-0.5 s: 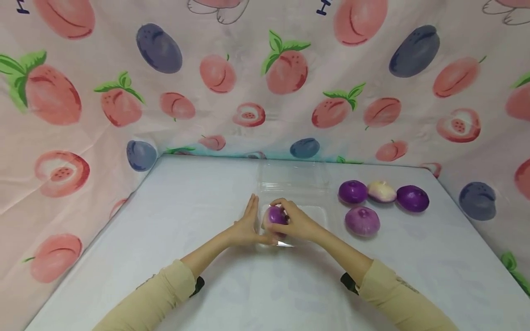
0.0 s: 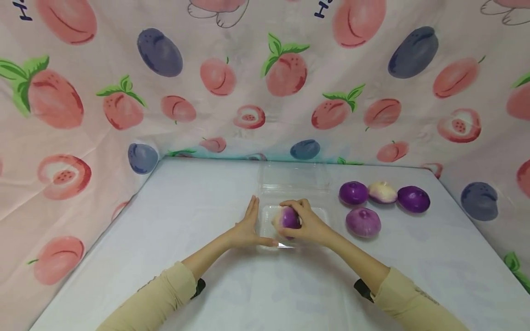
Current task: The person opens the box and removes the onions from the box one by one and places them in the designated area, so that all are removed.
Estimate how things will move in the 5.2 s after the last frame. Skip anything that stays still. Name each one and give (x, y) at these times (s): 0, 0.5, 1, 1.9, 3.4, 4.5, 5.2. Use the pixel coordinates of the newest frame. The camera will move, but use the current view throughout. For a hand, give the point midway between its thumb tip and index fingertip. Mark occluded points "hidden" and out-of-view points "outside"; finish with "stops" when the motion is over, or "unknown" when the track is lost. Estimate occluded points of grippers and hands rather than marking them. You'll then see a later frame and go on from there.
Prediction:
purple and white onion: (287, 221) (304, 218) (323, 223) (345, 221) (401, 214) (393, 217) (394, 219)
right hand: (282, 218) (301, 218) (318, 219) (343, 221) (399, 211) (391, 214) (390, 215)

